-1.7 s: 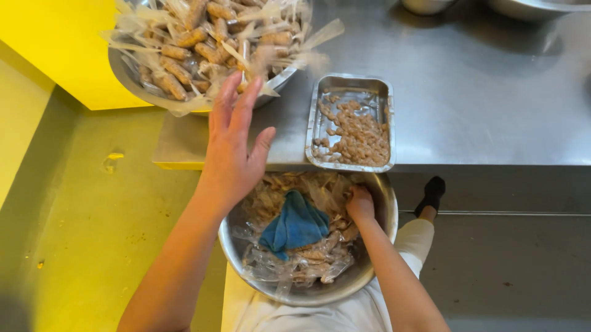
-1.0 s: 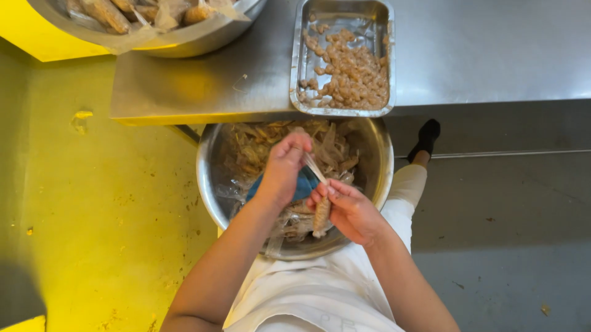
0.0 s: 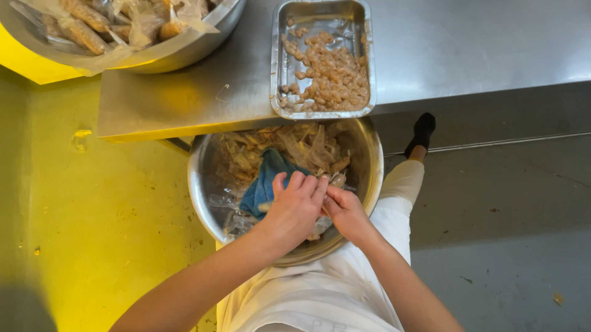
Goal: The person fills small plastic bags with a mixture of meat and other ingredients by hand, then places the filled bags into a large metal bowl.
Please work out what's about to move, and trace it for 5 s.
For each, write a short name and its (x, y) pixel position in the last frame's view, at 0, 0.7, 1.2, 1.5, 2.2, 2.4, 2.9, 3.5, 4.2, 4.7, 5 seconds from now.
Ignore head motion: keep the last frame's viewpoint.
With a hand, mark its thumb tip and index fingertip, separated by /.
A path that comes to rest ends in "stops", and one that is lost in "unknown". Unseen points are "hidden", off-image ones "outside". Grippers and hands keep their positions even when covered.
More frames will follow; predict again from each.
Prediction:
small meat-filled plastic bag: (324, 211) (388, 203) (297, 181) (300, 218) (309, 226) (306, 243) (307, 226) (312, 217) (312, 230) (314, 223) (326, 217)
left hand: (319, 198)/(326, 179) (279, 128)/(303, 99) (303, 192)/(311, 207) (295, 190)/(300, 199) (308, 216)/(304, 215) (309, 220)/(306, 218) (304, 212)/(300, 214) (309, 216)/(310, 201) (308, 220)/(307, 217) (313, 199)/(312, 196) (295, 201)/(293, 196)
right hand: (318, 196)/(312, 204) (384, 198)/(374, 202) (317, 171)/(313, 173) (310, 192)/(307, 197) (315, 211)/(316, 203) (308, 215)/(306, 207) (307, 217)/(308, 212) (317, 209)/(314, 207) (311, 219)/(315, 211) (320, 212)/(316, 207) (325, 201)/(319, 197)

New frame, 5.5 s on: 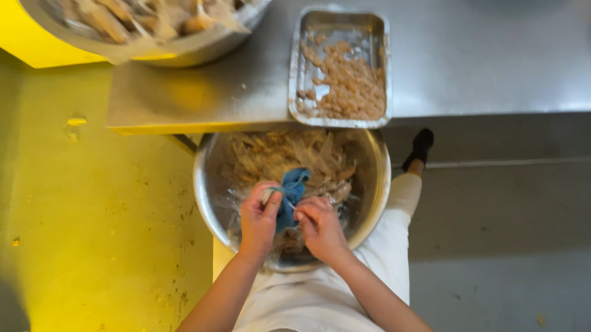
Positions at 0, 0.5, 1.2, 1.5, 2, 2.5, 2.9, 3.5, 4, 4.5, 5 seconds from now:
blue cloth: (291, 194) (268, 187) stops
small meat-filled plastic bag: (272, 196) (221, 65) hidden hidden hidden hidden hidden hidden hidden hidden hidden
small meat-filled plastic bag: hidden hidden (340, 163) (342, 169) (322, 213) (342, 204) (401, 218) (316, 211) (312, 227) (315, 230) (314, 237)
left hand: (280, 191)/(281, 189) (246, 109)/(200, 47) (309, 194)/(309, 183) (341, 171)/(342, 171) (276, 156)/(274, 143) (335, 211)/(332, 203) (295, 118)/(323, 95) (301, 186)/(306, 195) (306, 222)/(308, 220) (309, 227)/(309, 219) (309, 221)/(312, 215)
right hand: (297, 214)/(295, 219) (327, 171)/(329, 169) (341, 164)/(338, 160) (346, 163)/(344, 150) (320, 195)/(314, 202) (339, 207)/(336, 208) (399, 208)/(391, 212) (319, 189)/(315, 190) (312, 222)/(312, 218) (314, 221)/(318, 214) (314, 223)/(310, 226)

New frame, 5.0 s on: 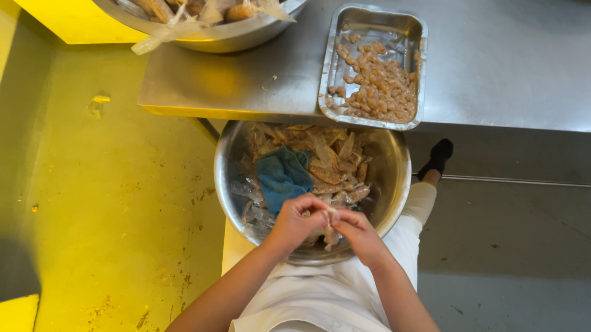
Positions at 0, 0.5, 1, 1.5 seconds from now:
blue cloth: (284, 177) (311, 192) (292, 181) (292, 181)
small meat-filled plastic bag: (331, 232) (315, 197) (314, 197) hidden
left hand: (328, 216)/(332, 211) (323, 207)/(319, 201) (323, 212)/(319, 181) (338, 182)/(338, 159)
right hand: (331, 219)/(328, 222) (322, 210)/(321, 211) (333, 187)/(330, 173) (369, 166)/(359, 174)

